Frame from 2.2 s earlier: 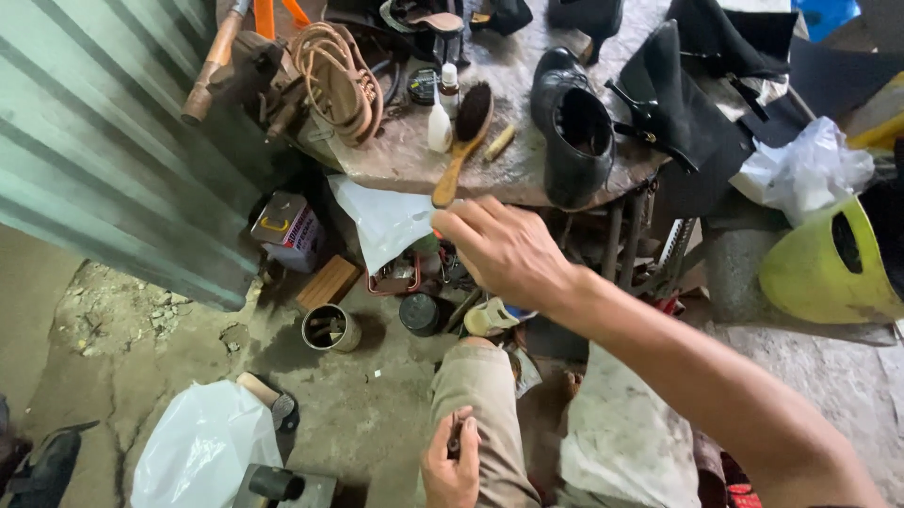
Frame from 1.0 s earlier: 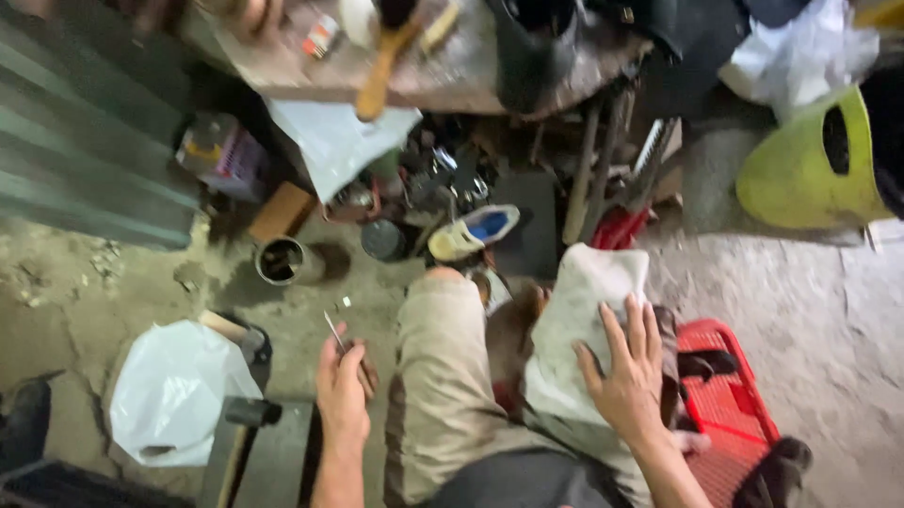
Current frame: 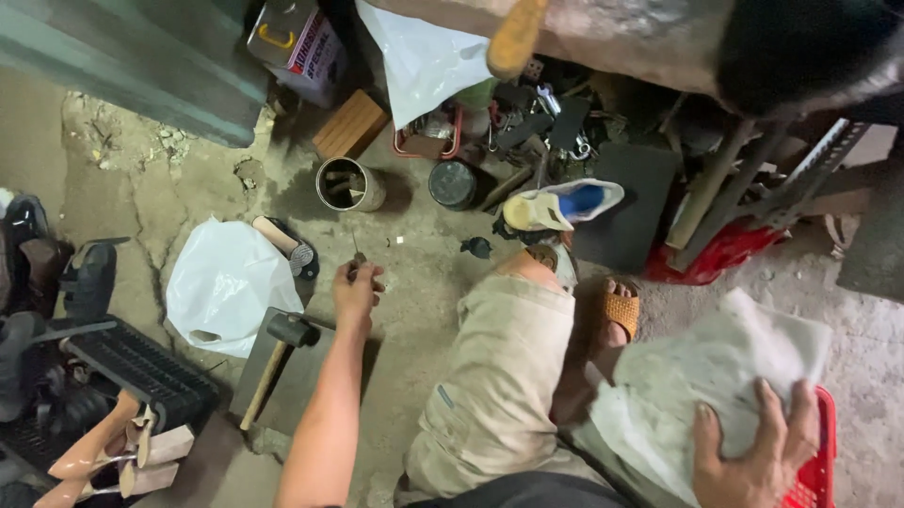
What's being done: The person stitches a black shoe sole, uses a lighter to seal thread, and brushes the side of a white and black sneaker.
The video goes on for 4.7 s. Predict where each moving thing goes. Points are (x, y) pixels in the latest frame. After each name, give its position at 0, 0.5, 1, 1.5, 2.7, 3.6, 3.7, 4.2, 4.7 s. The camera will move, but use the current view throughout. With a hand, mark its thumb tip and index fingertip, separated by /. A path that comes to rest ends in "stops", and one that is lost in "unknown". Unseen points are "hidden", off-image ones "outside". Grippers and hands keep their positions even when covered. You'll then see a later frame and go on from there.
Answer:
white sneaker with black stripes: (562, 206) (562, 206) (562, 206) (567, 199) (650, 441) (604, 383) (612, 389) (636, 408) (633, 398)
small stitching awl: (356, 265) (323, 215) hidden hidden hidden hidden hidden hidden hidden
left hand: (369, 265)/(370, 265) (331, 211)/(321, 221) (433, 202)/(431, 193) (562, 223)/(550, 209) (585, 484)/(577, 412) (618, 430)/(626, 407) (626, 431)/(626, 405) (612, 458)/(607, 418) (573, 415)/(592, 379)
right hand: (705, 408)/(762, 385) (734, 435)/(806, 424) (716, 431)/(789, 412) (713, 430)/(775, 415) outside/(782, 470) (678, 409)/(671, 385) (687, 418)/(692, 395) (653, 456)/(657, 411) (647, 449)/(637, 419)

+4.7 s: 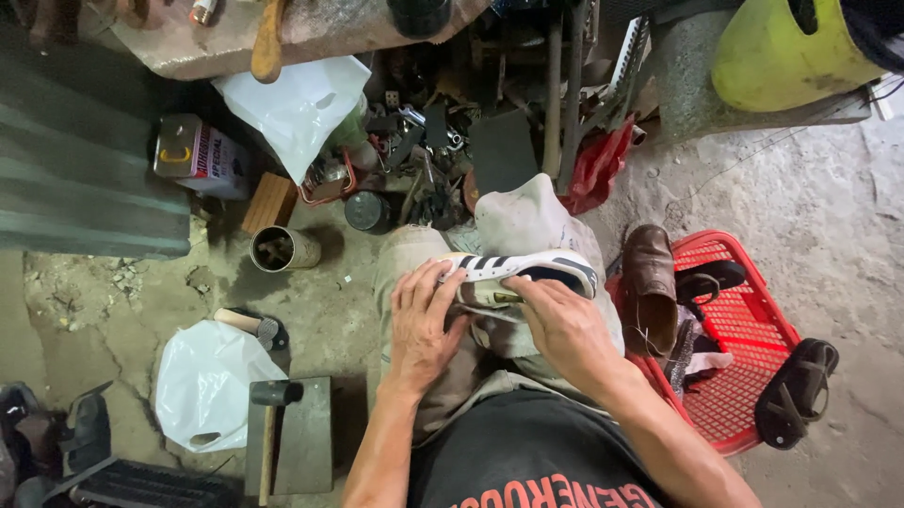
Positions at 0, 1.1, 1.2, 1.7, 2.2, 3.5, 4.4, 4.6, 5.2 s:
white sneaker with black stripes: (508, 277) (510, 276) (511, 279) (517, 294) (474, 259) (487, 262) (517, 280) (529, 281) (533, 277)
wooden shoe brush: (267, 40) outside outside (424, 306) (515, 306) (413, 234) (414, 244) (468, 293) (520, 290)
left hand: (474, 313)/(462, 270) (283, 14)/(262, 13) outside/(266, 8) (429, 347)/(427, 315) (491, 329)/(474, 288) (447, 275)/(443, 252) (424, 285)/(410, 247) (455, 317)/(448, 279) (500, 320)/(490, 284)
right hand: (522, 303)/(504, 284) (499, 312)/(506, 272) (503, 309)/(507, 270) (499, 310)/(493, 317) (532, 226)/(475, 248) (543, 208)/(477, 224) (475, 263)/(470, 271) (483, 302)/(487, 296) (590, 276)/(547, 256)

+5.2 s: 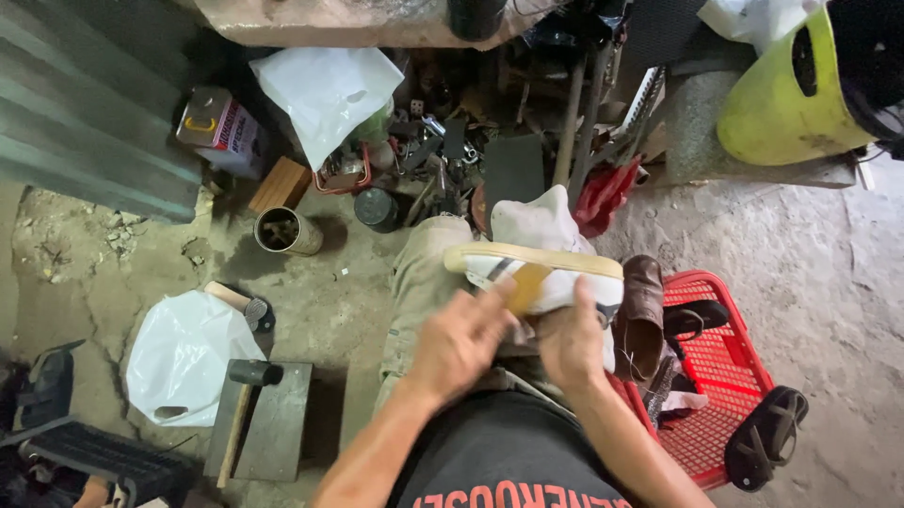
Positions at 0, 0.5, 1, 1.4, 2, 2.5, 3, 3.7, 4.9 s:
white sneaker with black stripes: (537, 279) (545, 284) (550, 288) (557, 281) (580, 259) (500, 322) (503, 315) (472, 301) (469, 276)
wooden shoe brush: (523, 291) (523, 299) (477, 267) (473, 266) (519, 287) (460, 259) (462, 293) (415, 256) (446, 314)
left hand: (503, 312)/(498, 276) (504, 320)/(493, 281) (492, 301)/(477, 269) (468, 289)/(461, 260) (516, 320)/(513, 278) (481, 303)/(471, 270) (462, 320)/(451, 288) (419, 290)/(405, 251) (449, 352)/(439, 310)
right hand: (593, 282)/(552, 264) (576, 295)/(536, 335) (580, 306)/(540, 345) (599, 303)/(549, 341) (592, 255)/(589, 269) (508, 258)/(500, 256) (513, 256)/(516, 243) (477, 322)/(456, 263) (479, 356)/(490, 326)

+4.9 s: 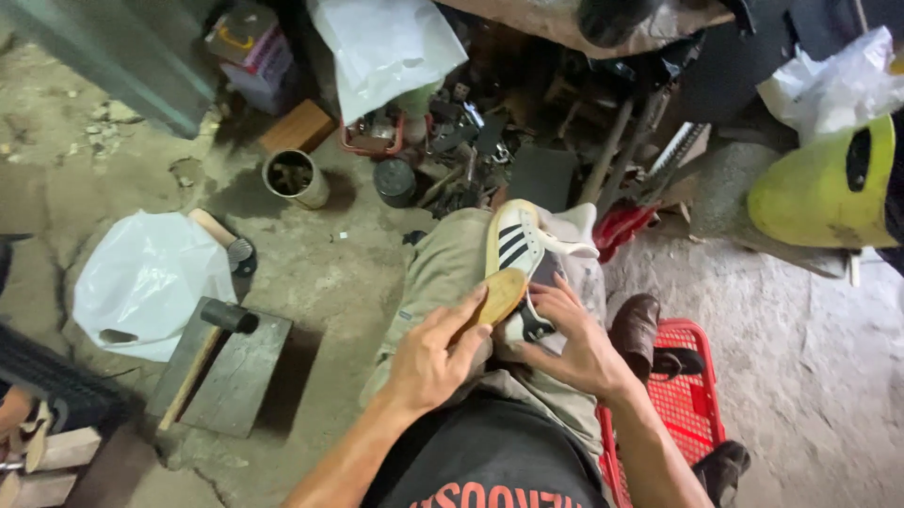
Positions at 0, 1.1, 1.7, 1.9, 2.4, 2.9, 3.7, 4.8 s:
white sneaker with black stripes: (520, 268) (530, 291) (538, 293) (543, 273) (510, 263) (523, 270) (527, 272) (534, 275)
wooden shoe brush: (497, 301) (494, 239) (511, 255) (534, 284) (460, 274) (478, 271) (503, 269) (494, 275)
left hand: (492, 339)/(490, 295) (491, 272)/(488, 240) (503, 280)/(503, 250) (516, 304)/(517, 267) (455, 310)/(444, 266) (470, 305)/(462, 266) (491, 302)/(487, 265) (488, 316)/(485, 278)
right hand: (513, 349)/(528, 323) (517, 355)/(546, 347) (575, 251)/(548, 253) (567, 258)/(549, 261) (512, 310)/(507, 263) (524, 264)/(512, 253) (589, 238)/(514, 255) (593, 234)/(519, 246)

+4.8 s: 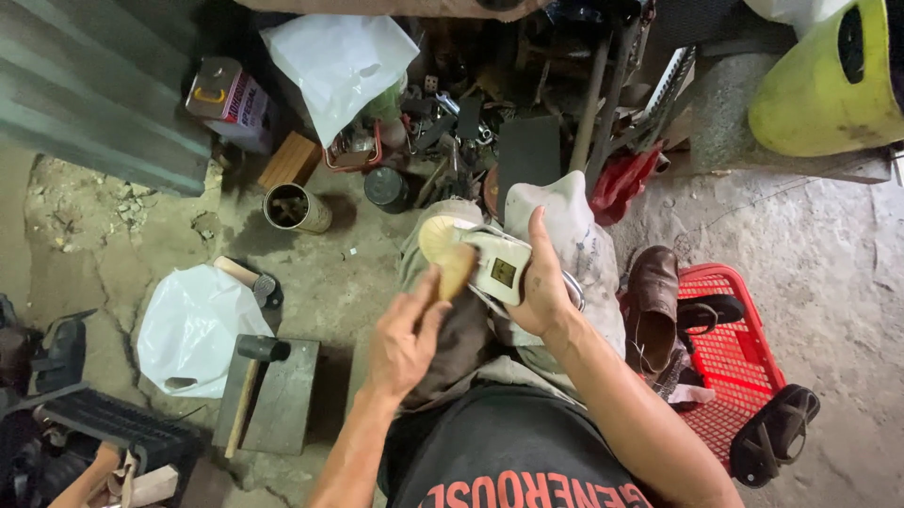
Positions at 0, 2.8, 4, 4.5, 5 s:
white sneaker with black stripes: (494, 264) (519, 275) (557, 271) (556, 273) (566, 268)
wooden shoe brush: (453, 272) (404, 258) (521, 268) (517, 257) (534, 287)
left hand: (456, 314)/(446, 277) (395, 287)/(386, 246) (506, 296)/(501, 258) (509, 287)/(504, 249) (517, 316)/(516, 273)
right hand: (541, 210)/(477, 237) (482, 302)/(474, 265) (555, 225)/(527, 243) (570, 225)/(524, 245) (611, 220)/(534, 229)

